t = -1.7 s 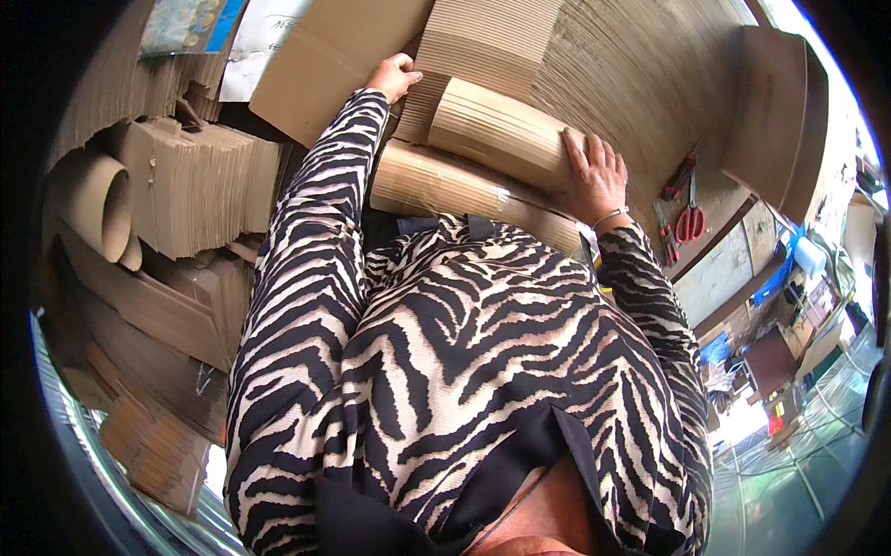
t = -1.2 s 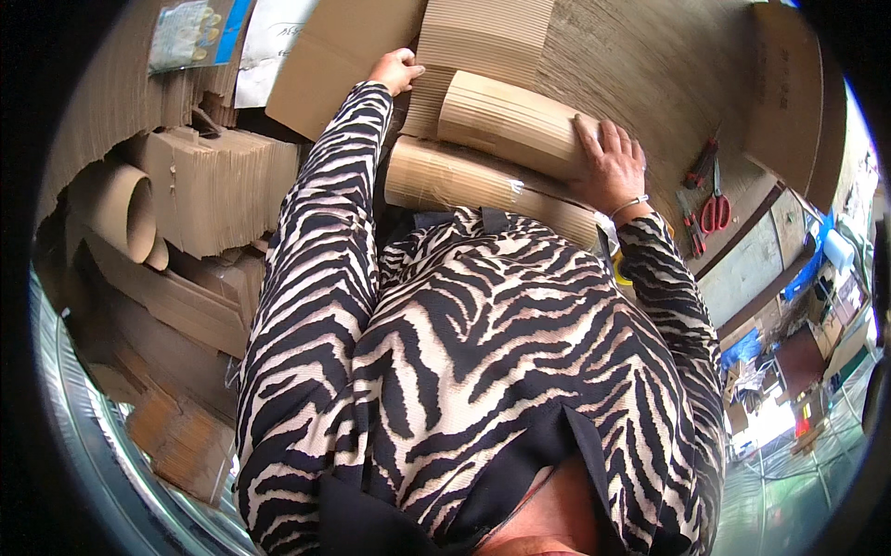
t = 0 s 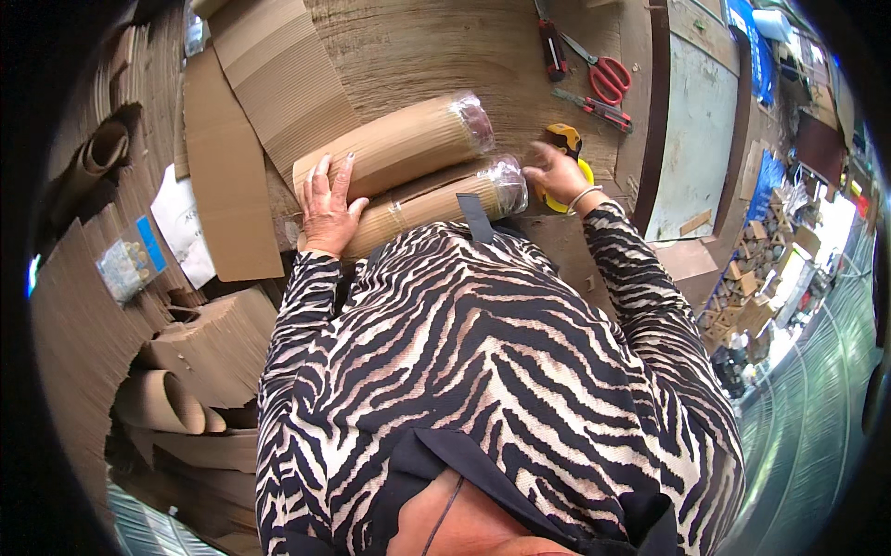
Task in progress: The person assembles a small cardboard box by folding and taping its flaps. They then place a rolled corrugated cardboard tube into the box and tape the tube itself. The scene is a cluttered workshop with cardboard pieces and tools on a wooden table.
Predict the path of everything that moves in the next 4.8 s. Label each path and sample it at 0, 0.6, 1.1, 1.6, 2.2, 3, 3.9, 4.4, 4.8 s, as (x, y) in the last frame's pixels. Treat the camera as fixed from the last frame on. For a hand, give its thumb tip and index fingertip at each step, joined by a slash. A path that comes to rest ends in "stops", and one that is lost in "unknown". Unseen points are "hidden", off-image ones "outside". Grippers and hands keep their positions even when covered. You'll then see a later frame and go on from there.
long corrugated cardboard strip: (283, 76) (283, 76) (283, 76) (283, 76) (283, 76) (288, 120) (298, 119) stops
left hand: (361, 201)/(348, 156) (322, 186)/(294, 175) (325, 186)/(298, 175) (332, 183)/(303, 170) (338, 183)/(316, 168) (304, 218)/(315, 211) (336, 203)/(311, 174) (354, 186)/(372, 152) (340, 195)/(326, 163)
right hand: (524, 170)/(532, 143) (499, 149)/(478, 133) (512, 156)/(488, 135) (520, 160)/(497, 137) (496, 127)/(478, 96) (464, 155)/(428, 116) (459, 159)/(420, 123) (456, 157)/(417, 122) (407, 176)/(369, 146)

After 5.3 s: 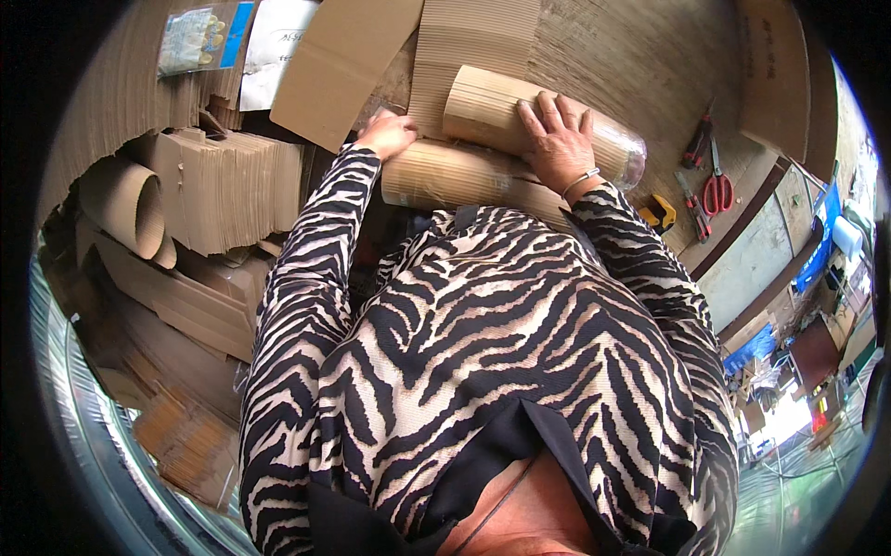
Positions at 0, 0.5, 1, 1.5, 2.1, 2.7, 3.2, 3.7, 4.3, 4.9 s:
cardboard-wrapped tube with taped end: (550, 126) (549, 126) (549, 125) (552, 123) (563, 92) (571, 72) (576, 54) (585, 41) (585, 35) (586, 50)
long corrugated cardboard strip: (473, 36) (473, 39) (473, 42) (476, 27) outside outside outside outside outside outside
left hand: (414, 135)/(414, 125) (418, 138)/(423, 122) (414, 131)/(419, 128) (415, 130)/(419, 127) (470, 109)/(489, 75) (496, 69)/(518, 29) (523, 12)/(517, 3) (512, 37)/outside (513, 28)/outside (521, 66)/(526, 13)
right hand: (533, 147)/(521, 104) (532, 153)/(522, 103) (534, 146)/(523, 100) (509, 155)/(512, 97) (523, 106)/(523, 56) (532, 84)/(545, 35) (538, 70)/(540, 10) (546, 47)/outside (620, 65)/(592, 55) (533, 51)/(534, 16)

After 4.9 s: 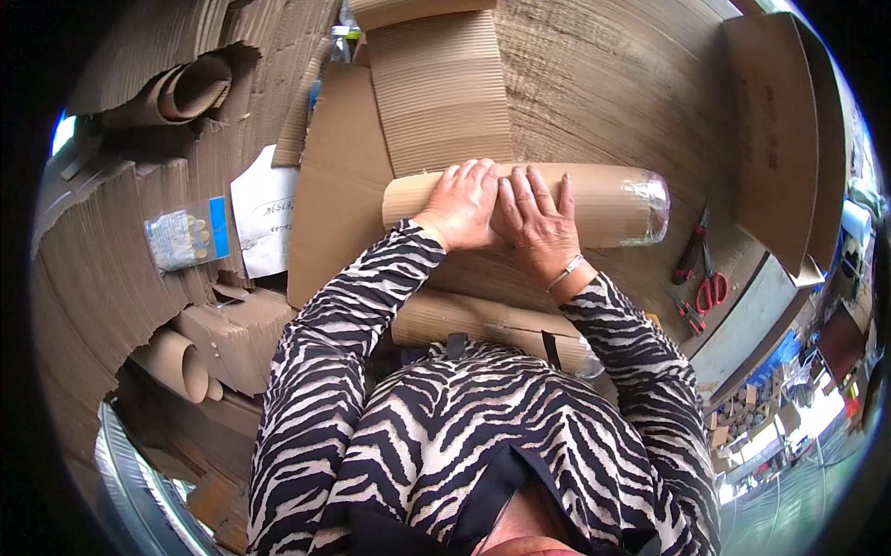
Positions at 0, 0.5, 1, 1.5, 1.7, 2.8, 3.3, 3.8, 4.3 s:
cardboard-wrapped tube with taped end: (564, 206) (560, 200) (564, 174) (562, 169) (559, 162) (567, 205) (566, 199) (554, 162) (546, 120)
long corrugated cardboard strip: (440, 108) (439, 105) (437, 88) (436, 85) (434, 83) (447, 181) (447, 177) (436, 160) (429, 132)
left hand: (500, 231)/(497, 165) (484, 194)/(476, 160) (487, 199)/(488, 139) (487, 188)/(487, 135) (481, 177)/(490, 122) (498, 239)/(493, 176) (492, 231)/(491, 166) (476, 213)/(475, 142) (459, 177)/(446, 102)
right hand: (509, 223)/(504, 181) (517, 214)/(504, 169) (516, 208)/(505, 136) (522, 202)/(502, 168) (519, 191)/(497, 151) (644, 186)/(648, 155) (529, 233)/(506, 198) (516, 209)/(478, 165) (501, 153)/(463, 98)

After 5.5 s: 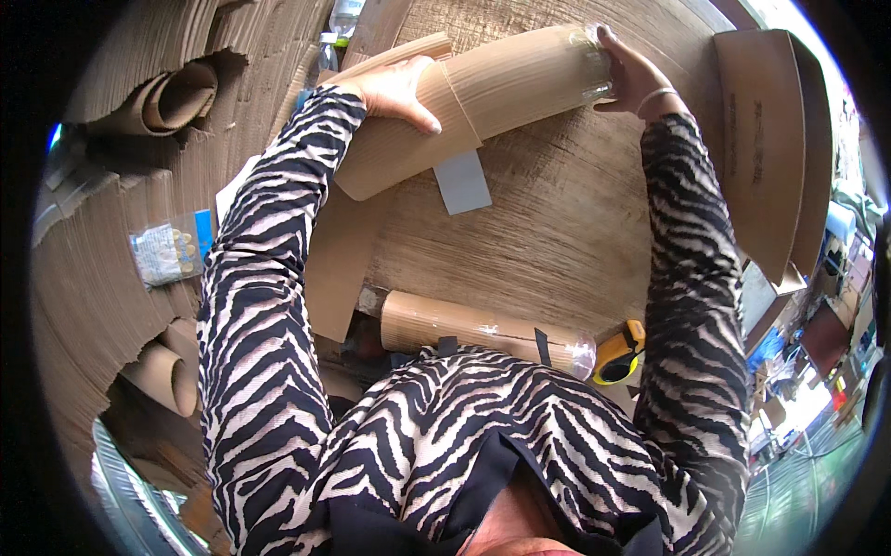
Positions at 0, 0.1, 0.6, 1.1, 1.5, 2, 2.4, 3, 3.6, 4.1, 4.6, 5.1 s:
cardboard-wrapped tube with taped end: (508, 86) (498, 88) (581, 225) (560, 266) (563, 257) (596, 247) (606, 241) (532, 281) (526, 286) (532, 273) (550, 266) (563, 256)
long corrugated cardboard strip: (404, 122) (399, 129) (489, 192) (500, 218) (504, 210) (561, 198) (566, 192) (499, 246) (491, 255) (492, 254) (495, 245) (499, 223)
left hand: (430, 128)/(432, 68) (425, 132)/(425, 71) (518, 247)/(541, 176) (520, 276)/(551, 227) (564, 251)/(568, 232) (612, 237)/(609, 221) (621, 229)/(618, 214) (534, 287)/(544, 260) (478, 278)/(453, 239) (472, 267)/(458, 231) (463, 228)/(462, 190) (475, 189)/(484, 162)
right hand: (597, 36)/(588, 50) (586, 24)/(575, 41) (672, 241)/(663, 225) (573, 202)/(565, 164) (545, 173)/(530, 129) (578, 143)/(592, 111) (592, 148)/(600, 130) (555, 265)/(562, 237) (532, 292)/(531, 256) (498, 303)/(486, 276) (502, 295)/(478, 277) (511, 269)/(486, 241)

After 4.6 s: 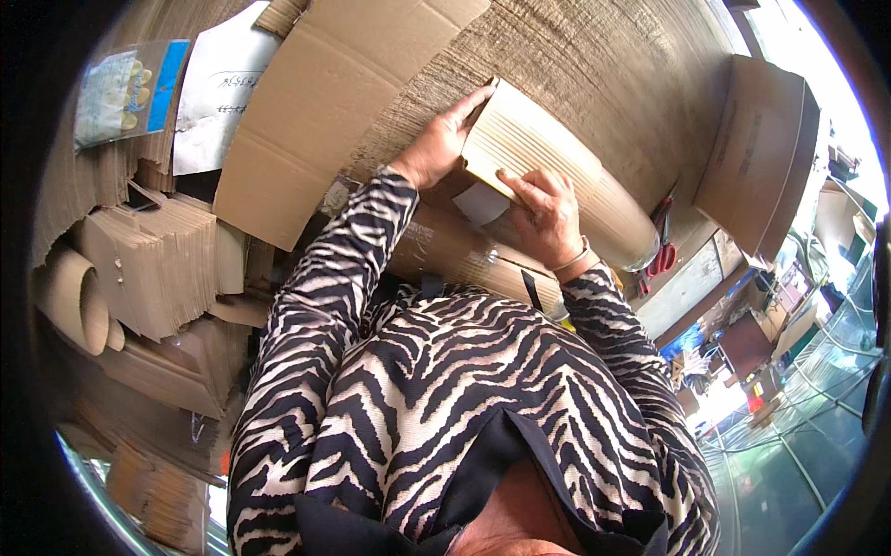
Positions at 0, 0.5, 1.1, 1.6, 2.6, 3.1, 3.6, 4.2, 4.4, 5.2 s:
cardboard-wrapped tube with taped end: (578, 183) (589, 177) (610, 167) (604, 169) (569, 172) (556, 181) (576, 178) (602, 174) (604, 173) (593, 151)
long corrugated cardboard strip: (522, 150) (532, 129) (541, 113) (536, 115) (537, 135) (529, 154) (534, 151) (527, 134) (528, 127) (517, 113)
left hand: (487, 127)/(493, 91) (514, 90)/(529, 70) (521, 49)/(533, 49) (509, 49)/(519, 37) (513, 135)/(495, 136) (522, 155)/(503, 111) (491, 143)/(479, 91) (485, 77)/(493, 62) (476, 58)/(488, 52) (470, 136)/(510, 84)
right hand: (519, 204)/(503, 177) (533, 179)/(521, 141) (566, 142)/(575, 119) (563, 120)/(576, 110) (577, 171)/(576, 132) (595, 196)/(583, 157) (559, 192)/(536, 161) (558, 162)/(552, 134) (548, 161)/(549, 128) (602, 201)/(612, 184)

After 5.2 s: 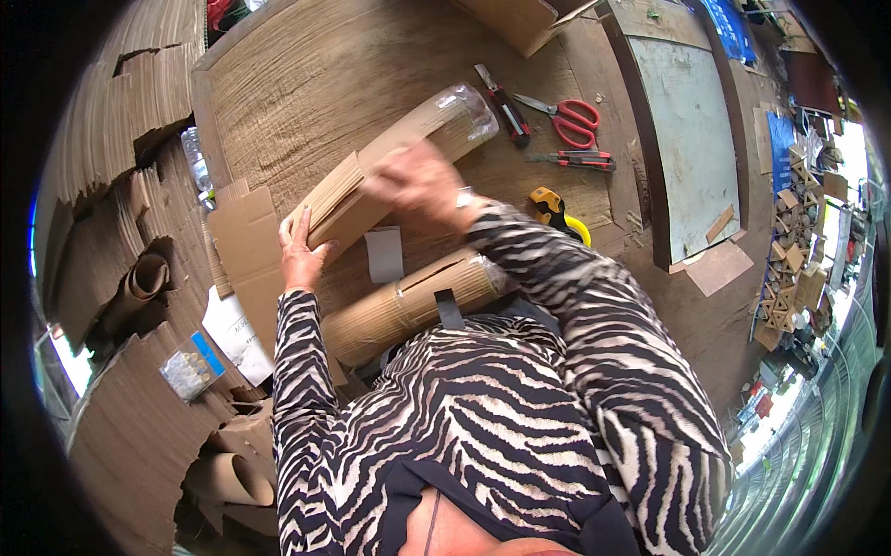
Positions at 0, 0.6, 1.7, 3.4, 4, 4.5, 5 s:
cardboard-wrapped tube with taped end: (411, 150) (401, 160) (407, 170) (407, 165) (408, 166) (406, 163) (412, 157)
long corrugated cardboard strip: (337, 206) (347, 220) (358, 225) (348, 219) stops
yellow and black tape dispenser: (560, 220) (557, 228) (387, 208) (394, 226) (392, 222) (386, 212) (393, 234)
left hand: (333, 245)/(309, 205) (339, 247)/(318, 218) (381, 226)/(386, 200) (389, 232)/(378, 198) (381, 227)/(362, 174) (388, 217)/(368, 160) (390, 213)/(369, 157)
right hand: (400, 191)/(379, 180) (540, 249)/(571, 214) (401, 201)/(415, 151) (436, 250)/(431, 197) (435, 248)/(425, 196) (429, 236)/(418, 187) (435, 262)/(428, 209)

